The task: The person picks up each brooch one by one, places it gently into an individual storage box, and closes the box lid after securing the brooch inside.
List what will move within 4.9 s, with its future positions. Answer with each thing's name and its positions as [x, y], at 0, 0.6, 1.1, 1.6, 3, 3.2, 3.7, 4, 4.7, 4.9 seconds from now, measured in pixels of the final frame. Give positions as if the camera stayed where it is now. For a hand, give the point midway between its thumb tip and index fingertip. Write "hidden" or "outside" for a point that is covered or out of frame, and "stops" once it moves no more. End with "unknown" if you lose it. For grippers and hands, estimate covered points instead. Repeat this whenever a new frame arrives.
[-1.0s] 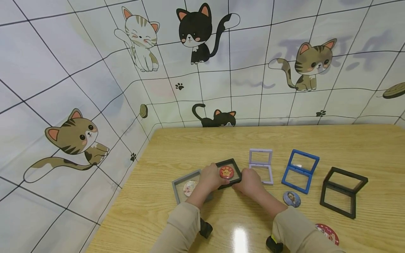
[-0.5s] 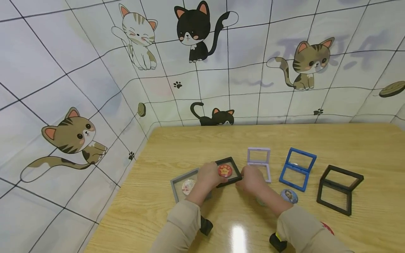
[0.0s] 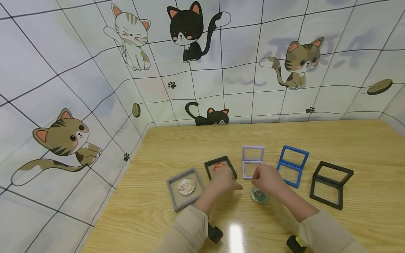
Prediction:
teal round brooch: [259, 195] [260, 195] [260, 195] [259, 194] [255, 172] [255, 171] stops
left hand: [239, 187] [257, 199] [258, 198] [255, 195] [252, 173] [252, 171] [250, 167] [251, 166] [250, 168] [250, 170]
right hand: [256, 183] [267, 197] [265, 197] [266, 194] [263, 175] [263, 174] [262, 169] stops

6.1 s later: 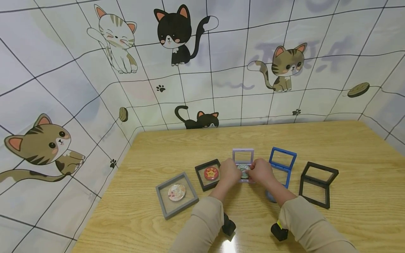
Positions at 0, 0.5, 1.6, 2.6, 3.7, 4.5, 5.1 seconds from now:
left hand: [239, 172] [242, 172] [237, 158] [243, 160] [244, 173] stops
right hand: [252, 173] [251, 172] [256, 186] [253, 185] [253, 184] [254, 183] [257, 184]

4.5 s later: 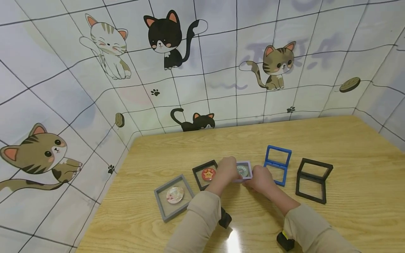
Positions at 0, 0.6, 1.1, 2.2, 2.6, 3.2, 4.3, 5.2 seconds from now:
blue round brooch: [270, 194] [270, 194] [270, 194] [272, 191] [274, 192] [276, 180] [276, 170] [276, 172]
left hand: [241, 174] [241, 173] [245, 176] [269, 199] [269, 196] [272, 182] [273, 169] [272, 171]
right hand: [249, 182] [253, 183] [268, 186] [280, 196] [283, 195] [284, 183] [283, 174] [283, 176]

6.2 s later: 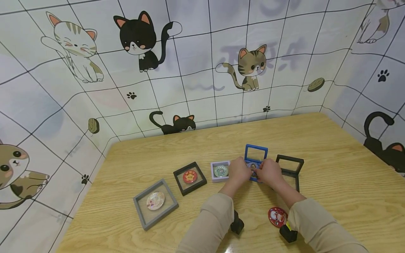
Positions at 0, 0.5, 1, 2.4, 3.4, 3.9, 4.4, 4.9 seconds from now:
left hand: [250, 170] [250, 171] [252, 171] [247, 151] [254, 152] [252, 162] [252, 169] [251, 170]
right hand: [260, 173] [260, 173] [260, 173] [261, 185] [263, 182] stops

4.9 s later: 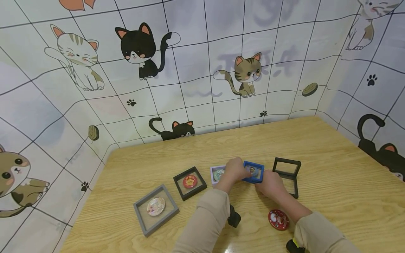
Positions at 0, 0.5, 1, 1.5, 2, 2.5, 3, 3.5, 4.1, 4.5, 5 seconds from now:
left hand: [250, 173] [251, 174] [251, 175] [251, 176] [251, 175] [250, 176] [257, 192] [270, 217] [273, 222] [274, 219] [275, 213]
right hand: [262, 185] [263, 186] [263, 185] [263, 185] [263, 186] [264, 186] [274, 192] [291, 216] [290, 223] [291, 222] [291, 215]

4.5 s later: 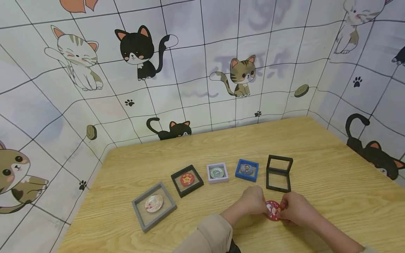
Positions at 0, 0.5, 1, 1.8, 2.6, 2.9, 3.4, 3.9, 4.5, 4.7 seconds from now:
dark red and white round brooch: [273, 210] [274, 207] [276, 197] [276, 188] [277, 181] stops
left hand: [269, 213] [269, 208] [269, 197] [271, 186] [273, 179] [273, 176] [274, 177] [271, 177] [273, 180] [273, 180]
right hand: [284, 215] [284, 209] [286, 200] [287, 191] [288, 184] stops

